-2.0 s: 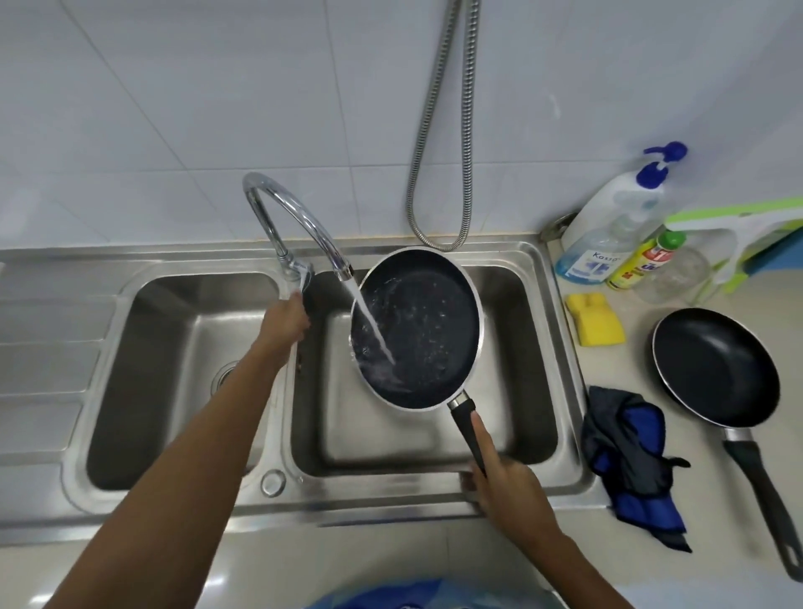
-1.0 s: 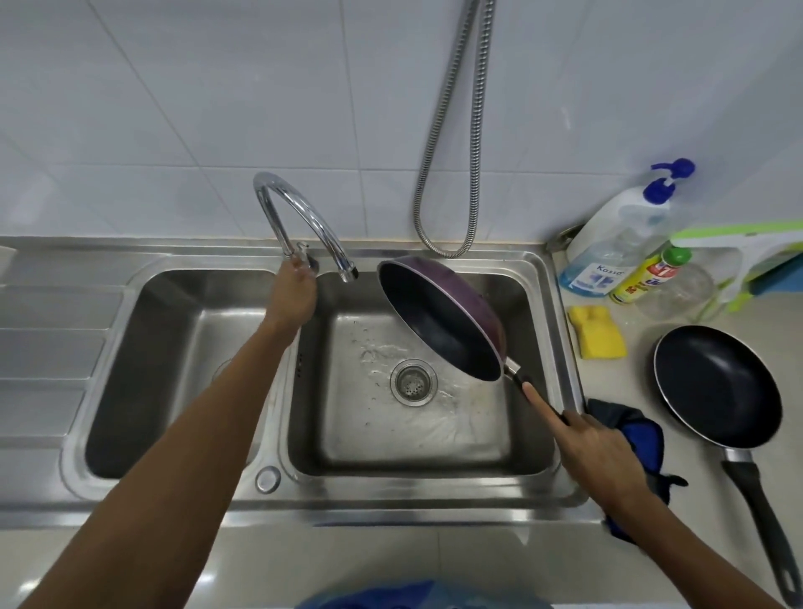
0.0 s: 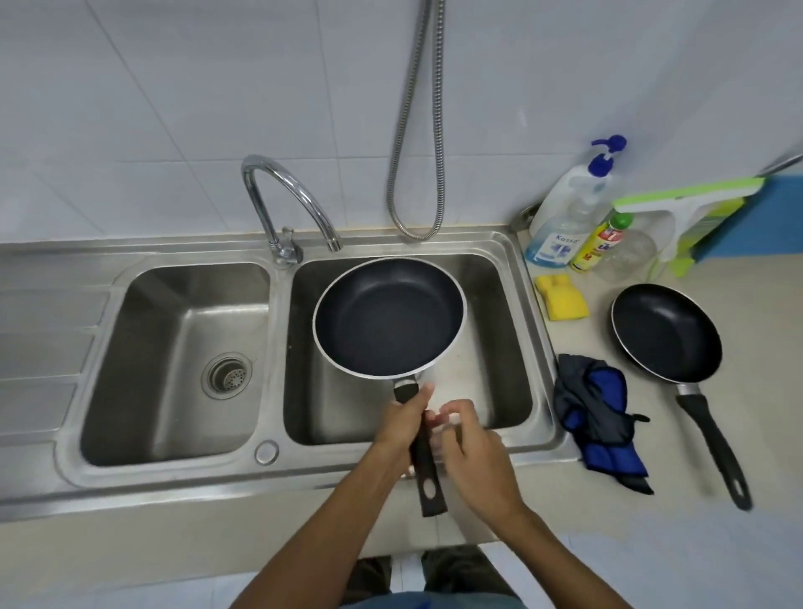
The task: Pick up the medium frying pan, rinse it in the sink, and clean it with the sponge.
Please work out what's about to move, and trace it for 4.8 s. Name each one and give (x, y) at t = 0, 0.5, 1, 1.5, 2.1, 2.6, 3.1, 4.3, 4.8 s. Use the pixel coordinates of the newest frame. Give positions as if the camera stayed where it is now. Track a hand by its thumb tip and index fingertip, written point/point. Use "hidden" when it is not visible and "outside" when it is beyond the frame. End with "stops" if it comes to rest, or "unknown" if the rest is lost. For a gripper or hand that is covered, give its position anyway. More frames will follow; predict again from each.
purple frying pan with black interior: (389, 318) (424, 328) (452, 319) (426, 323) (448, 295) (393, 293) (414, 317) (420, 347) (428, 336)
blue and gray cloth: (598, 417) (597, 402) (453, 388) (465, 372) (399, 354) (444, 285) (382, 380) (526, 310) (436, 335)
left hand: (438, 386)/(431, 409) (448, 417)/(430, 444) (445, 427)/(431, 448) (422, 427)/(409, 445) (436, 412)/(427, 426) (392, 395)/(378, 410) (410, 429)/(399, 431) (386, 430)/(368, 414) (375, 430)/(376, 404)
right hand: (448, 424)/(443, 415) (576, 406)/(582, 381) (412, 369)/(391, 353) (451, 351)/(437, 325) (379, 316)/(366, 289) (445, 287)/(417, 267) (356, 343)/(340, 326) (545, 279)/(532, 267) (417, 356)/(395, 339)

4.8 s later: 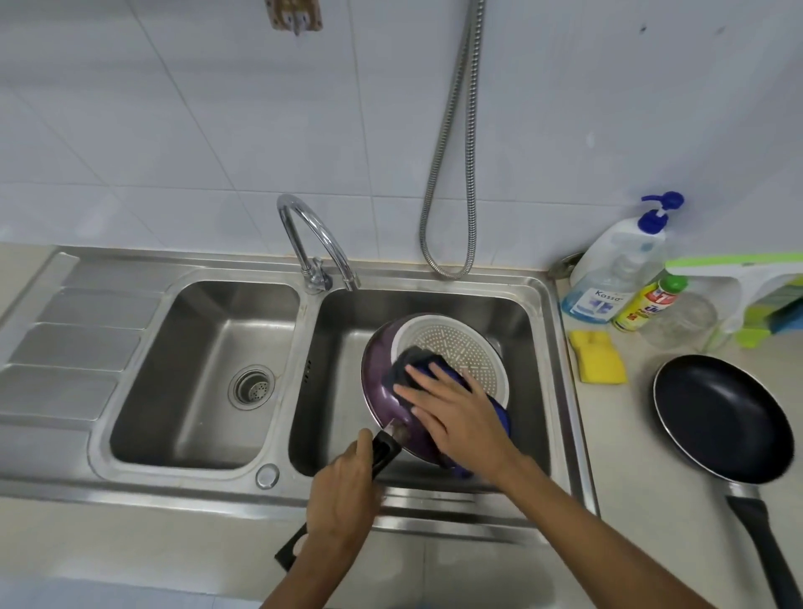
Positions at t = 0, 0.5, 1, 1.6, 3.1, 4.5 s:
purple frying pan with black interior: (435, 387) (440, 391) (446, 393) (452, 397) (428, 371) (421, 362)
blue and gray cloth: (439, 389) (504, 359) (451, 343) (468, 342) (482, 367) (622, 506)
left hand: (367, 478)/(371, 451) (371, 484)/(365, 456) (356, 505)/(375, 459) (366, 478)/(369, 445) (411, 476)/(380, 502) (462, 457)/(465, 489)
right hand: (418, 409)/(398, 386) (491, 315)/(485, 308) (422, 303)/(413, 293) (442, 298)/(435, 291) (475, 366)/(464, 358) (451, 480)/(456, 461)

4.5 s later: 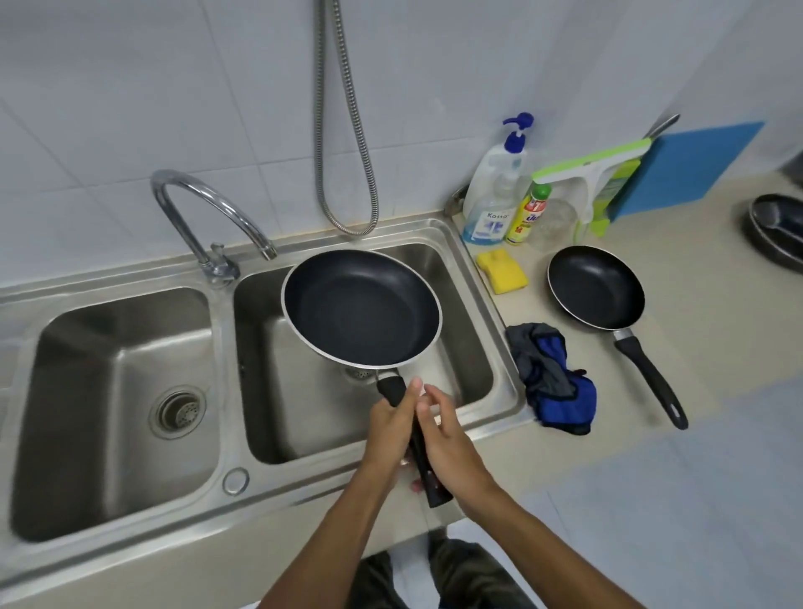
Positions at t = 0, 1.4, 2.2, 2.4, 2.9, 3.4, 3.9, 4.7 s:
purple frying pan with black interior: (361, 309) (649, 259) (733, 269) (725, 273) (704, 269) (700, 270) (694, 273) (691, 274)
left hand: (423, 379)/(433, 406) (747, 378)/(759, 390) (801, 344)/(788, 349) (800, 339)/(788, 344) (783, 326)/(775, 332) (777, 327)/(772, 332) (766, 330)/(761, 336) (763, 331)/(758, 336)
right hand: (421, 397)/(419, 383) (787, 414)/(774, 380) outside outside/(801, 337) outside/(786, 327) (792, 343)/(776, 329) (789, 345)/(766, 337) (783, 348)/(762, 340)

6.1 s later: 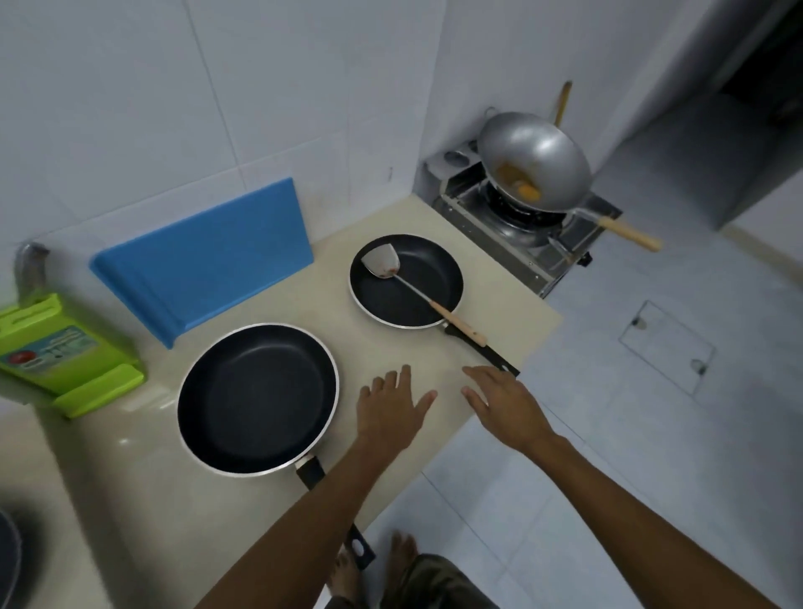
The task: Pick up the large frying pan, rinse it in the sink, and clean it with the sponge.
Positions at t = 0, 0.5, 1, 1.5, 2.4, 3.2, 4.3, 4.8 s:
black frying pan with silver rim: (406, 281) (406, 281) (414, 277) (415, 280) (323, 309) outside outside outside
metal spatula with wooden handle: (423, 296) (423, 296) (423, 296) (430, 295) (347, 335) outside outside outside
left hand: (430, 390)/(402, 365) (468, 342)/(433, 331) (449, 304)/(477, 321) (463, 307)/(474, 326) (402, 354)/(417, 369) outside outside outside
right hand: (463, 390)/(467, 374) (496, 335)/(500, 324) (478, 316)/(473, 351) (487, 318)/(470, 319) (433, 403)/(411, 378) outside outside outside

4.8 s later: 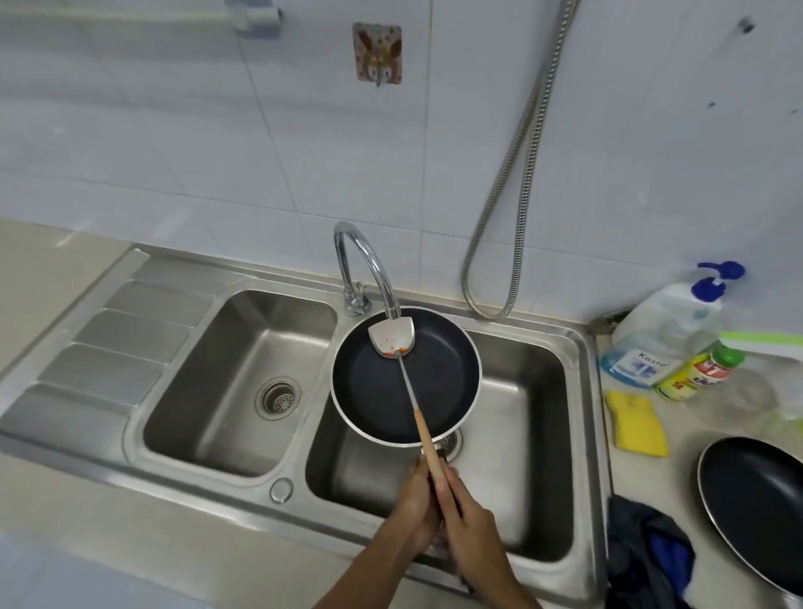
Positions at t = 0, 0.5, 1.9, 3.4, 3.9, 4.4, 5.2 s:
metal spatula with wooden handle: (413, 399) (417, 402) (514, 460) stops
left hand: (427, 458)/(446, 472) (440, 463)/(451, 466) (429, 452)/(444, 455) (438, 470)/(437, 477) (361, 303)/(370, 279) (345, 333)/(349, 311) (345, 329)/(338, 298)
right hand: (438, 478)/(437, 454) (430, 455)/(442, 466) (530, 512)/(533, 532) (449, 469)/(441, 489) stops

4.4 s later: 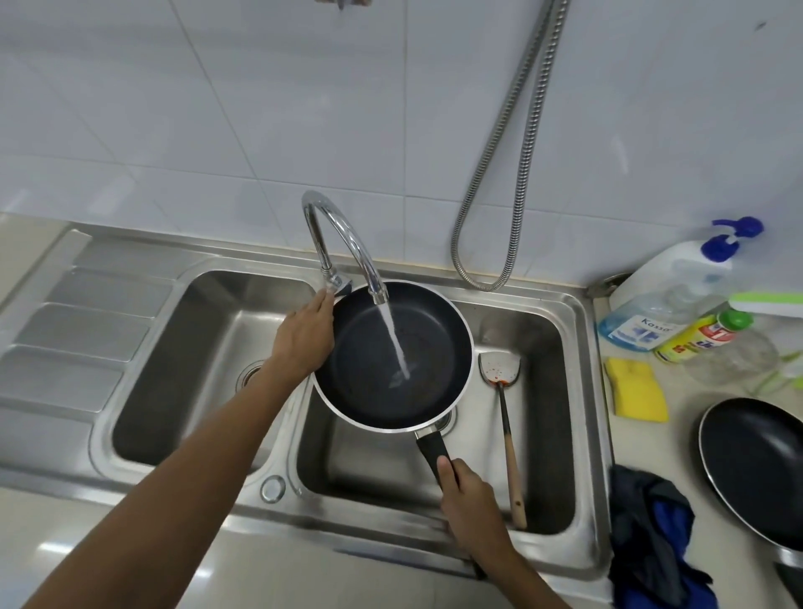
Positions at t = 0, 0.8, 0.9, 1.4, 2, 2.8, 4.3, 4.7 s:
black frying pan with silver rim: (393, 355) (392, 354) (393, 355) (393, 355) (404, 378) (409, 389) (403, 382) (399, 377)
yellow sponge: (636, 389) (636, 389) (636, 389) (636, 389) (636, 389) (636, 389) (427, 350) (349, 403)
left hand: (326, 317)/(328, 291) (325, 314)/(314, 279) (325, 308)/(313, 274) (342, 262)/(326, 261) (411, 451)/(406, 477) (460, 502)/(457, 523) (411, 510)/(405, 511) (406, 497)/(401, 502)
right hand: (443, 459)/(441, 487) (443, 459)/(438, 481) (444, 459)/(440, 481) (444, 459)/(440, 482) (450, 486)/(442, 509) (603, 426)/(600, 423) (436, 362)/(425, 344) (356, 419)/(345, 403)

